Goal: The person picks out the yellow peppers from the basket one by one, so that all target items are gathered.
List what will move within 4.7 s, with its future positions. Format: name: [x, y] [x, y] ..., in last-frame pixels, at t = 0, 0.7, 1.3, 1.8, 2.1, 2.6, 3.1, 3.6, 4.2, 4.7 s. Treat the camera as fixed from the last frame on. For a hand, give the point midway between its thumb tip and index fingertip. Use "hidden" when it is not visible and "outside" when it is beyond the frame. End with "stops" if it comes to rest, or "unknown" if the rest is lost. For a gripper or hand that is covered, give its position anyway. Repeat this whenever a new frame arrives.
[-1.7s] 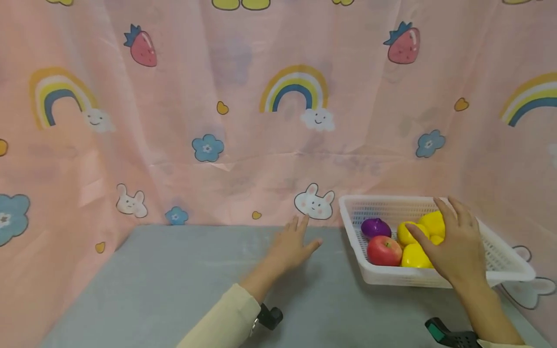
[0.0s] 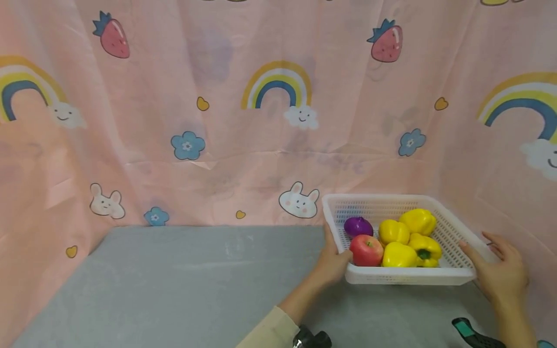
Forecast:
white plastic basket: [403, 240] [384, 238] [357, 235] [332, 230] [315, 230] [295, 235] [297, 236] [293, 235] [267, 232] [264, 234]
yellow bell pepper: [399, 256] [379, 253] [353, 252] [326, 247] [310, 247] [290, 251] [290, 252] [288, 252] [262, 247] [258, 250]
yellow bell pepper: [394, 232] [375, 231] [351, 228] [328, 222] [314, 223] [296, 228] [297, 228] [294, 228] [271, 224] [269, 227]
left hand: [349, 231] [327, 231] [300, 233] [271, 232] [256, 232] [239, 235] [237, 236] [234, 234] [208, 228] [204, 233]
right hand: [480, 236] [457, 234] [429, 228] [402, 224] [385, 225] [366, 233] [365, 231] [359, 219] [337, 218] [333, 220]

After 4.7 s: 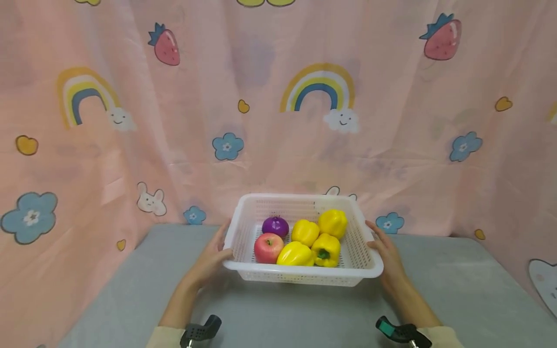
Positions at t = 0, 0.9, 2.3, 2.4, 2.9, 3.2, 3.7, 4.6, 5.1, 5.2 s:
yellow bell pepper: [295, 255] [297, 256] [297, 256] [297, 256] [298, 256] [298, 256] [300, 254] [299, 253] [296, 245] [294, 240]
left hand: [241, 235] [286, 228] [318, 245] [319, 247] [320, 251] [314, 253] [312, 248] [313, 250] [309, 239] [306, 234]

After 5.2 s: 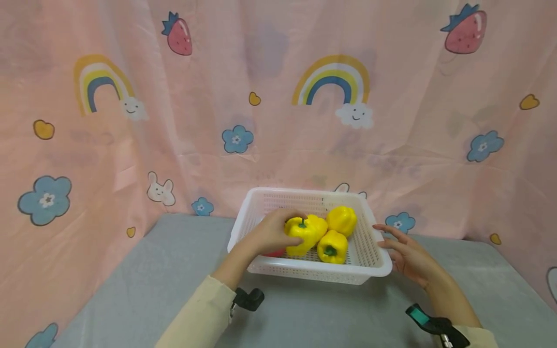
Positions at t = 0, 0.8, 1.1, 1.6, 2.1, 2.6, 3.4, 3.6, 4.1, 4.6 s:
yellow bell pepper: [301, 235] [270, 213] [264, 210] [244, 203] [220, 195] [215, 201] [223, 219] stops
left hand: [313, 229] [278, 207] [271, 204] [251, 197] [226, 190] [222, 196] [232, 213] stops

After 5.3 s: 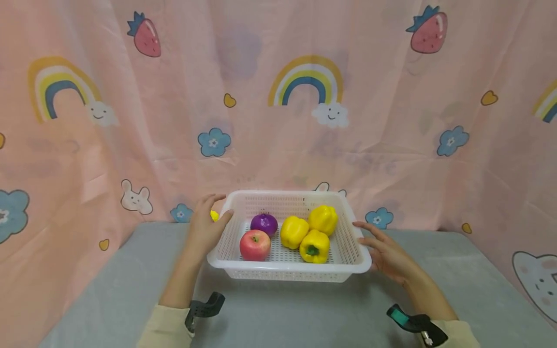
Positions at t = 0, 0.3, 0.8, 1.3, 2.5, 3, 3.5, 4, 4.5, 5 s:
left hand: [238, 203] [267, 201] [304, 207] [313, 217] [308, 227] [306, 231] [304, 233] [305, 230] [308, 232] [310, 231]

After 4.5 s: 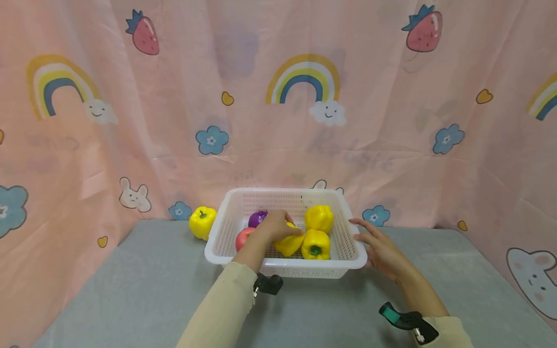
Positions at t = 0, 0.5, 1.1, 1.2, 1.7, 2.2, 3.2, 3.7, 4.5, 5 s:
yellow bell pepper: [289, 240] [291, 238] [291, 236] [290, 236] [293, 231] [289, 222] [241, 209] [212, 202] [181, 201] [175, 208]
left hand: [305, 229] [307, 228] [307, 230] [306, 229] [308, 225] [304, 215] [251, 203] [221, 197] [191, 198] [184, 203]

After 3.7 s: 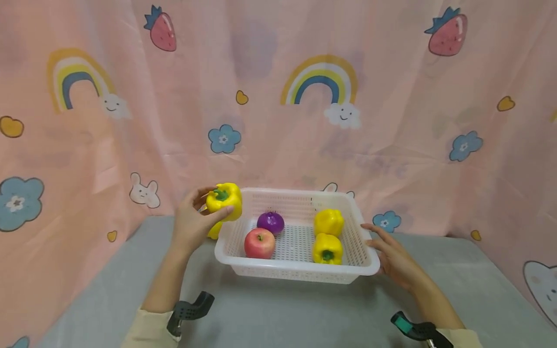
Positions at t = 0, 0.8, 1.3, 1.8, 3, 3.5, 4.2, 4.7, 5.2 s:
yellow bell pepper: [225, 202] [193, 200] [187, 206] [184, 213] [184, 226] stops
left hand: [232, 197] [202, 196] [195, 201] [192, 207] [192, 220] [190, 220] [192, 207] [218, 196] [275, 205]

